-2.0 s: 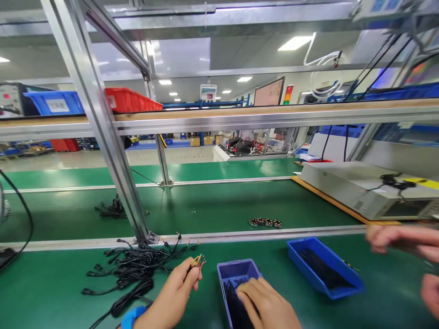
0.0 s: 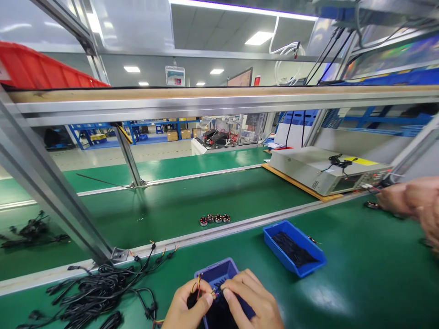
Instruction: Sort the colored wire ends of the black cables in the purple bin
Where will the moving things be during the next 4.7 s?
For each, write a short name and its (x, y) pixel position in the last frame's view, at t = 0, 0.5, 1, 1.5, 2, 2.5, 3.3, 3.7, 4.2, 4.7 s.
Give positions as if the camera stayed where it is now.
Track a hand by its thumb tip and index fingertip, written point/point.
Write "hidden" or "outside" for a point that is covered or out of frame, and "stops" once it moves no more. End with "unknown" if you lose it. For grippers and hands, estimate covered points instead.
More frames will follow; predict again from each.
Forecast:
bunch of black cables with colored wire ends: (195, 296) (195, 298) (197, 302) (197, 303) (198, 303) (199, 305) (198, 303) (198, 297) (199, 302) (200, 303)
left hand: (213, 286)/(209, 301) (214, 290)/(209, 305) (217, 295)/(211, 311) (217, 297)/(211, 311) (217, 296)/(212, 312) (220, 302)/(212, 314) (219, 301)/(211, 312) (213, 298)/(208, 294) (215, 305)/(208, 300) (212, 299)/(212, 307)
right hand: (228, 285)/(220, 293) (224, 288)/(217, 298) (233, 286)/(221, 293) (232, 288)/(221, 296) (229, 291)/(216, 295) (231, 285)/(222, 290) (225, 299)/(213, 301) (219, 308)/(210, 306) (215, 321)/(211, 314) outside

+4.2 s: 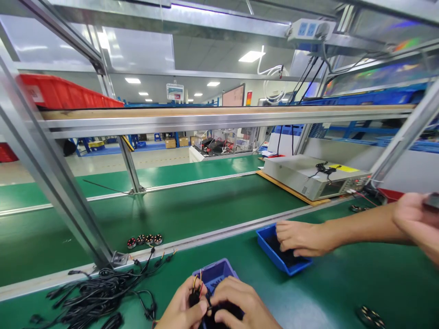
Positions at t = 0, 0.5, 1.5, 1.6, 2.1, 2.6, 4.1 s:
bunch of black cables with colored wire ends: (196, 295) (197, 297) (202, 306) (203, 308) (197, 308) stops
left hand: (210, 295)/(205, 295) (208, 291)/(208, 302) (217, 313)/(213, 309) (216, 310)/(212, 310) (212, 301)/(206, 315) stops
right hand: (211, 312)/(207, 306) (223, 324)/outside (220, 306)/(214, 307) (222, 301)/(214, 307) (223, 288)/(218, 300) (222, 290)/(218, 303) (220, 296)/(215, 306)

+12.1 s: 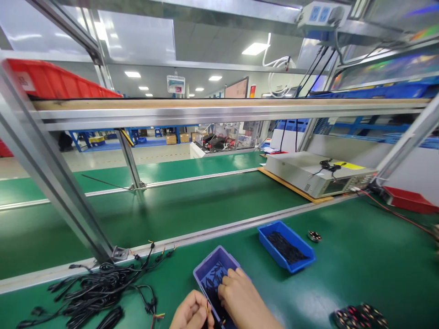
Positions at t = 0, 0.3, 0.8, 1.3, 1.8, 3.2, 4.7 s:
bunch of black cables with colored wire ends: (207, 313) (207, 306) (205, 306) (205, 305) (207, 304) (211, 316) (215, 322)
left hand: (205, 299)/(206, 309) (207, 298)/(207, 307) (210, 303)/(204, 309) (210, 301)/(203, 310) (210, 300)/(206, 308) (213, 308)/(208, 314) (215, 314)/(211, 319)
right hand: (220, 292)/(222, 300) (219, 294)/(219, 299) (222, 288)/(215, 294) (222, 291)/(214, 300) (222, 290)/(212, 280) (220, 288)/(219, 302) (242, 257)/(238, 260)

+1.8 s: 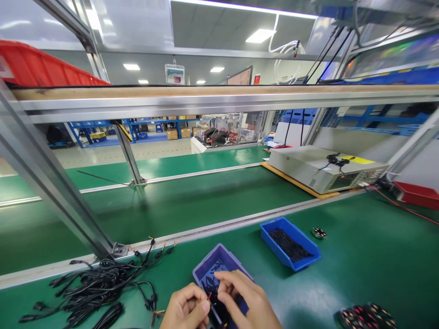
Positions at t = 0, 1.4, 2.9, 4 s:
bunch of black cables with colored wire ends: (206, 303) (211, 316) (215, 321) (209, 309)
left hand: (210, 300)/(206, 307) (213, 308)/(208, 313) (215, 315)/(211, 318) (213, 305)/(208, 310)
right hand: (223, 289)/(212, 279) (220, 285)/(219, 299) (244, 255)/(239, 258) (220, 280)/(210, 278)

